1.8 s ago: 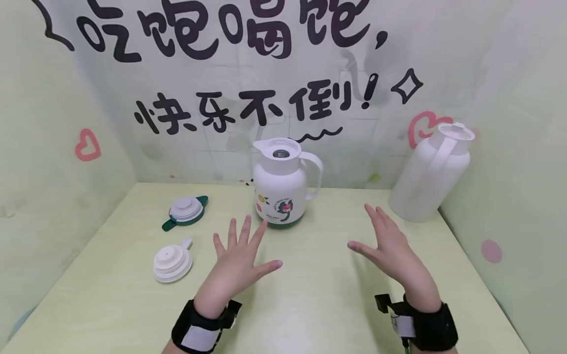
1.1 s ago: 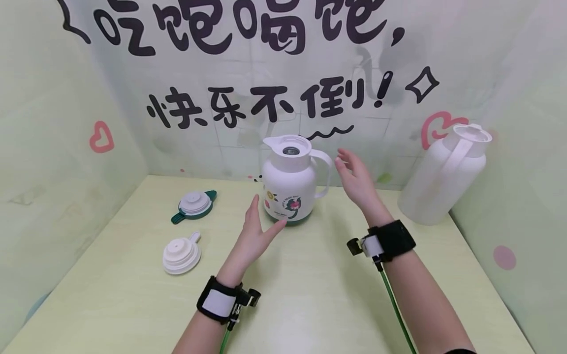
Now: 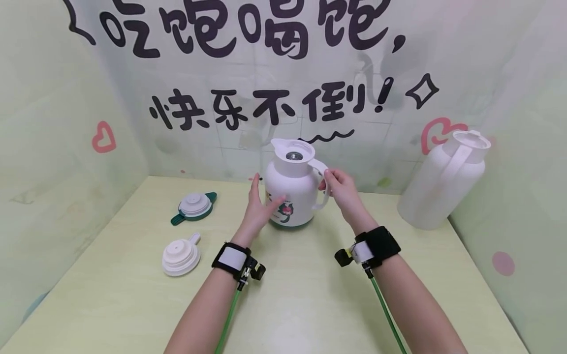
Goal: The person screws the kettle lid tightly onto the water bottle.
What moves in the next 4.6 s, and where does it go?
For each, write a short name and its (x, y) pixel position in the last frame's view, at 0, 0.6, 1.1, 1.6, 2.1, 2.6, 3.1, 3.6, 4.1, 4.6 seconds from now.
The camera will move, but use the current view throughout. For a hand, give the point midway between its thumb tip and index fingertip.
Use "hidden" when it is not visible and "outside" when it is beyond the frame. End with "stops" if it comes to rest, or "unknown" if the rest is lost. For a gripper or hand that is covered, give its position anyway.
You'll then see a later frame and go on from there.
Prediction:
white kettle with green base and cartoon print: (291, 187) (293, 188) (293, 188) (293, 188) (297, 191) (310, 196) (324, 213) (327, 232) (329, 239) (330, 238)
left hand: (263, 184) (266, 183) (266, 185) (266, 188) (269, 189) (280, 191) (290, 208) (291, 228) (293, 233) (293, 233)
right hand: (315, 174) (306, 186) (302, 194) (303, 199) (305, 202) (313, 212) (322, 240) (323, 263) (323, 273) (323, 274)

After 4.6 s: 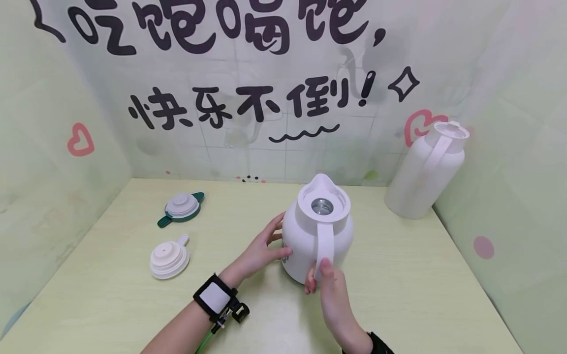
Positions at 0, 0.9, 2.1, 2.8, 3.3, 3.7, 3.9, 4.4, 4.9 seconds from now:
green kettle lid with white stopper: (182, 206) (182, 206) (182, 206) (187, 207) (190, 208) (190, 211) (190, 212) (193, 210) (203, 201)
left hand: (281, 230) (266, 222) (186, 187) (186, 202) (185, 204) (185, 208) (185, 209) (188, 206) (199, 195)

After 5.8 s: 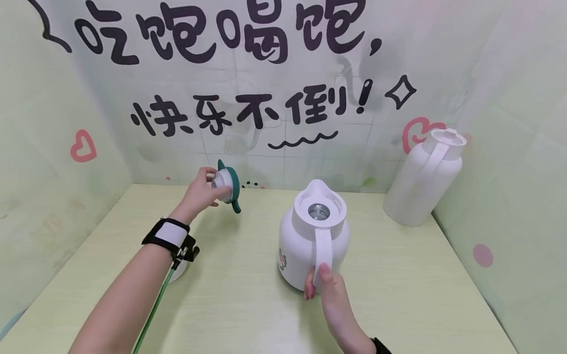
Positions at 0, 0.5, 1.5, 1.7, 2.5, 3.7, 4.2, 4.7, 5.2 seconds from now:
green kettle lid with white stopper: (227, 185) (229, 182) (247, 189) (249, 194) (260, 181) (305, 182) (318, 191) (322, 198) (321, 199)
left hand: (216, 180) (214, 171) (230, 181) (235, 180) (244, 174) (288, 178) (301, 188) (305, 195) (306, 197)

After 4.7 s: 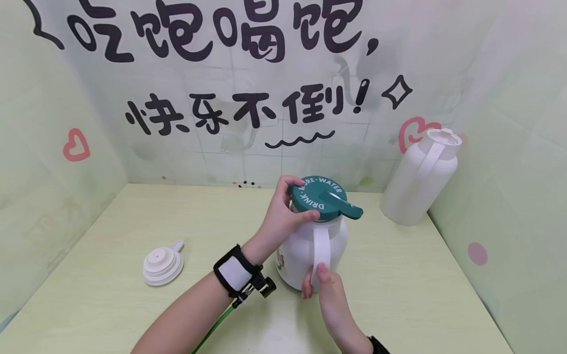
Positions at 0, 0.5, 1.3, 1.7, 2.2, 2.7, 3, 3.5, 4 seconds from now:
left hand: (303, 195) (304, 197) (305, 201) (305, 199) (303, 198) (307, 195) (316, 188) (326, 187) (328, 203)

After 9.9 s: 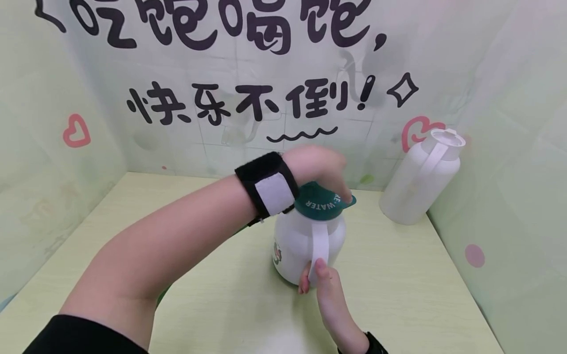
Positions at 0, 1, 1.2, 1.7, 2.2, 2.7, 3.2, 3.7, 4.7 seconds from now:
left hand: (335, 191) (327, 201) (328, 199) (328, 199) (326, 199) (325, 201) (322, 203) (326, 202) (331, 196)

